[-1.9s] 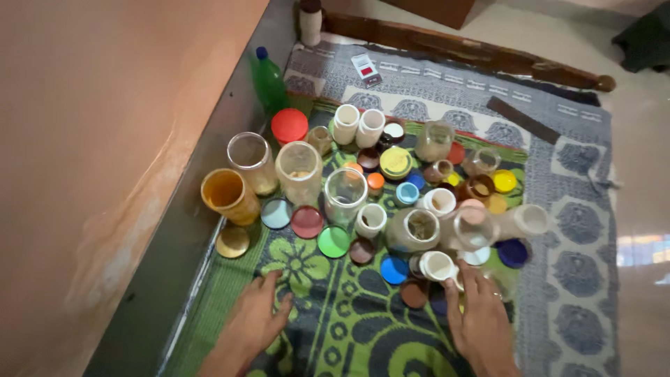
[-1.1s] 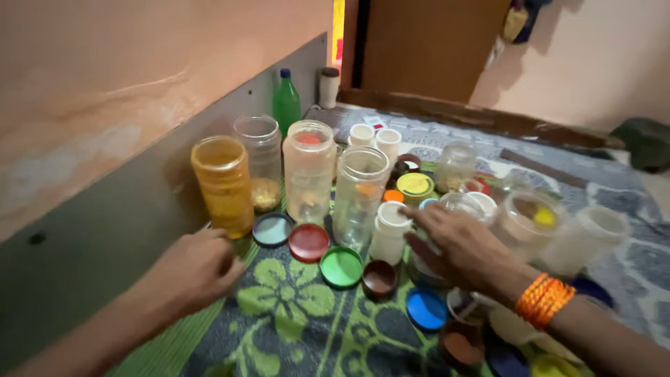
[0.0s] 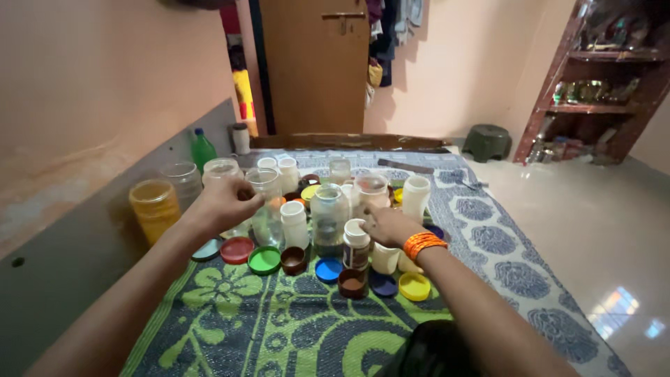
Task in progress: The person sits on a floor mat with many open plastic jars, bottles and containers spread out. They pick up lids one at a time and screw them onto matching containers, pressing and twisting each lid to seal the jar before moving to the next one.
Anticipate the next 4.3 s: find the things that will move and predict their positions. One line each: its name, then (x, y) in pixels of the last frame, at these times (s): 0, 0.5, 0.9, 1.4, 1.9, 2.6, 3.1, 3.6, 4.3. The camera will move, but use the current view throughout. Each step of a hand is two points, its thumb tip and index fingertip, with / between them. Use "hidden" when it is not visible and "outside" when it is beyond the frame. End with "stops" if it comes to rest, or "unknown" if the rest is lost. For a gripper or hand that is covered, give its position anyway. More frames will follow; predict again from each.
wide clear plastic jar with dark contents: (329, 220) (329, 220) (329, 220) (329, 220) (329, 220) (321, 217) (255, 222) (181, 279) (161, 288)
bright blue lid: (329, 270) (329, 270) (329, 270) (329, 270) (329, 270) (329, 270) (329, 270) (329, 270) (243, 247)
left hand: (261, 201)/(247, 207) (253, 222)/(247, 226) (246, 245)/(238, 240) (228, 269)/(222, 265) (202, 255)/(213, 257) (194, 251)/(204, 254) (245, 273)/(215, 230) (194, 297)/(155, 270) (181, 292)/(130, 263)
right hand: (363, 225)/(370, 211) (376, 231)/(386, 216) (355, 255)/(362, 248) (357, 266)/(367, 269) (314, 229)/(338, 212) (309, 216)/(342, 194) (244, 234)/(261, 199) (256, 266)/(268, 261) (245, 238)/(255, 241)

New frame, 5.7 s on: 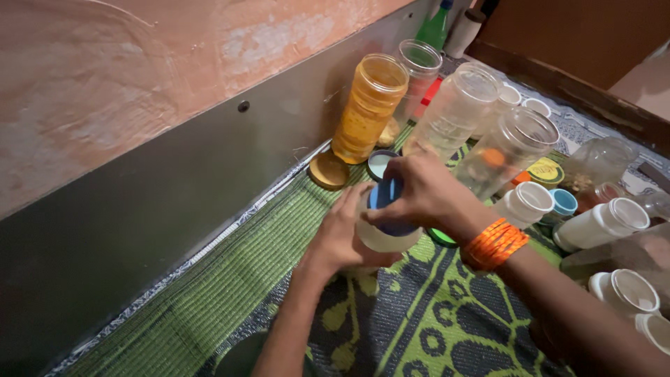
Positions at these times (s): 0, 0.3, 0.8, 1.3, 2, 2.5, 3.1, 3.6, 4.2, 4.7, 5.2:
wide clear plastic jar with dark contents: (382, 230) (371, 228) (370, 220) (371, 221) (381, 222) (375, 221) (565, 306) outside outside outside outside
bright blue lid: (389, 206) (382, 204) (383, 198) (386, 195) (398, 198) (401, 193) (647, 309) outside outside outside outside
left hand: (398, 260)/(369, 178) (396, 253)/(373, 179) (393, 244)/(374, 171) (397, 250)/(376, 178) (401, 252)/(374, 177) (392, 245)/(378, 179) (588, 376)/(591, 258) outside outside outside (553, 245)/(540, 240)
right hand: (371, 218)/(388, 189) (380, 229)/(365, 186) (363, 232)/(348, 205) (358, 223)/(345, 193) (378, 224)/(375, 183) (371, 193)/(386, 180) (634, 364)/(648, 268) outside outside outside outside

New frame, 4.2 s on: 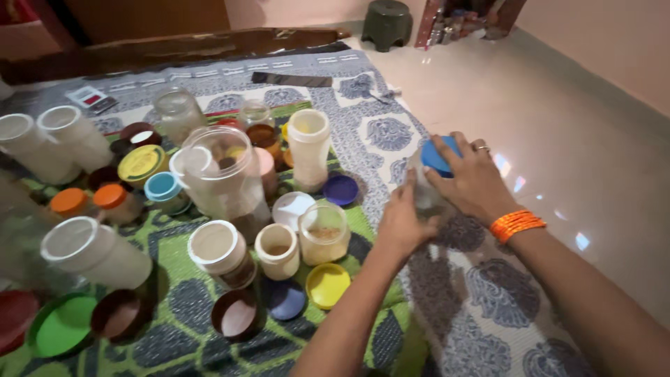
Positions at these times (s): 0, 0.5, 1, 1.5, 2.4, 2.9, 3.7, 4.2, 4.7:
wide clear plastic jar with dark contents: (438, 194) (399, 205) stops
bright blue lid: (442, 154) (429, 159) stops
tall clear jar with brown powder: (225, 180) (225, 180) (225, 180) (218, 164) outside (20, 375) (7, 365) (18, 366) (15, 367)
large white lid: (293, 208) (293, 208) (293, 208) (293, 208) (293, 208) (293, 208) (284, 198) (201, 211) outside
left hand: (438, 222)/(407, 169) (278, 221)/(277, 214) (74, 299)/(76, 296) (88, 342)/(80, 332) outside outside outside outside outside
right hand: (429, 180)/(426, 157) (278, 192)/(307, 123) (158, 185)/(204, 122) (142, 171)/(190, 108) outside outside (289, 204)/(300, 193) (274, 198)/(284, 193) outside/(18, 253)

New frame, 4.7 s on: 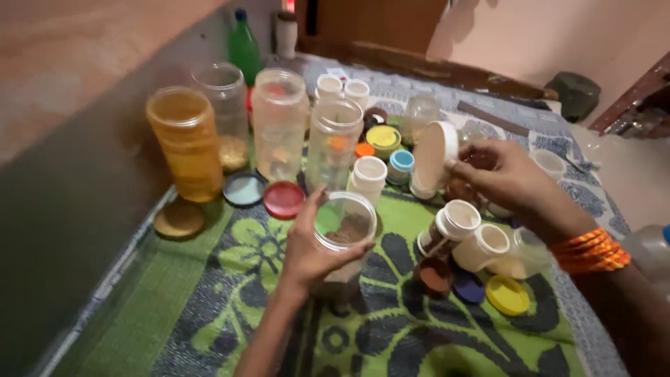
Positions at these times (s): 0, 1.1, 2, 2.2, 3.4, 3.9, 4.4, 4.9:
tall clear jar with brown powder: (343, 239) (341, 246) (345, 250) stops
large white lid: (434, 157) (347, 218) (349, 220) (349, 221) (354, 220) (355, 221) (350, 216) (353, 220)
left hand: (369, 249)/(322, 188) (362, 260)/(313, 192) (362, 260)/(307, 188) (361, 263)/(308, 189) (362, 263)/(316, 189) stops
right hand: (454, 169)/(450, 176) (336, 248)/(339, 200) (331, 248)/(386, 182) (336, 251)/(384, 182) (334, 244)/(399, 201) (341, 246)/(398, 193) (335, 243)/(387, 184) (332, 238)/(389, 185)

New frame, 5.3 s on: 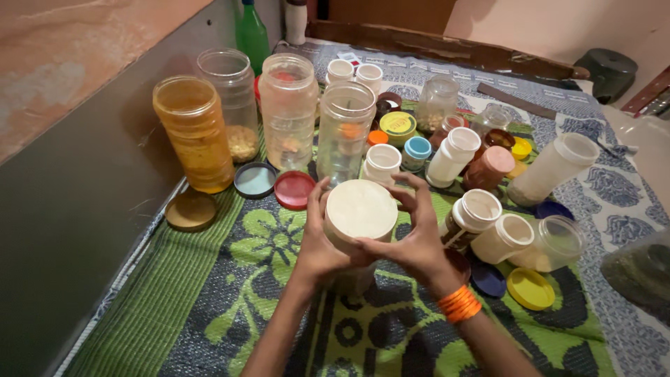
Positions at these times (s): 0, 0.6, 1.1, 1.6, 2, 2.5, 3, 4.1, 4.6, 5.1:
right hand: (357, 244)/(394, 174) (347, 243)/(407, 184) (343, 245)/(397, 180) (349, 248)/(394, 177) (356, 252)/(383, 166) (346, 240)/(373, 168) (354, 253)/(387, 173) (336, 247)/(402, 170) (346, 254)/(395, 169) (333, 245)/(397, 177)

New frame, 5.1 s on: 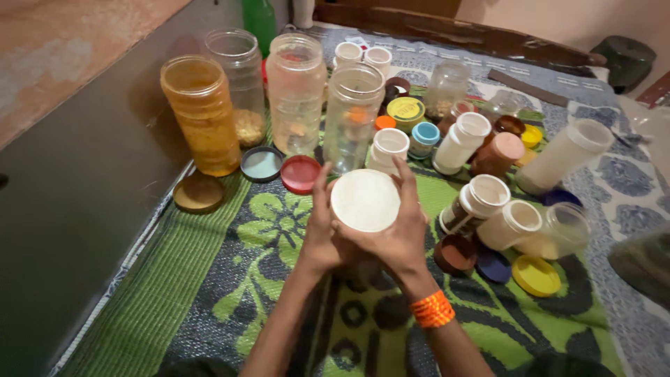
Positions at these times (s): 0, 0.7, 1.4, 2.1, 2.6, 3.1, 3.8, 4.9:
tall clear jar with brown powder: (359, 237) (516, 294) outside outside stops
large white lid: (365, 200) (637, 265) outside outside outside outside hidden hidden
white bottle with brown label: (474, 205) (474, 205) (474, 205) (474, 205) (470, 203) (472, 202) (341, 242) (345, 244)
reddish-brown lid: (455, 253) (455, 253) (455, 253) (455, 253) (460, 261) (447, 268) (377, 248) (352, 229)
left hand: (378, 235)/(327, 163) outside/(611, 223) outside (562, 294)/(548, 254) (496, 229)/(457, 192) (505, 218)/(484, 180) (356, 263)/(335, 221) (353, 265)/(335, 224)
right hand: (337, 223)/(400, 154) (653, 311)/outside outside outside (468, 272)/(480, 252) (458, 279)/(460, 265) (371, 269)/(376, 234) (336, 262)/(353, 200)

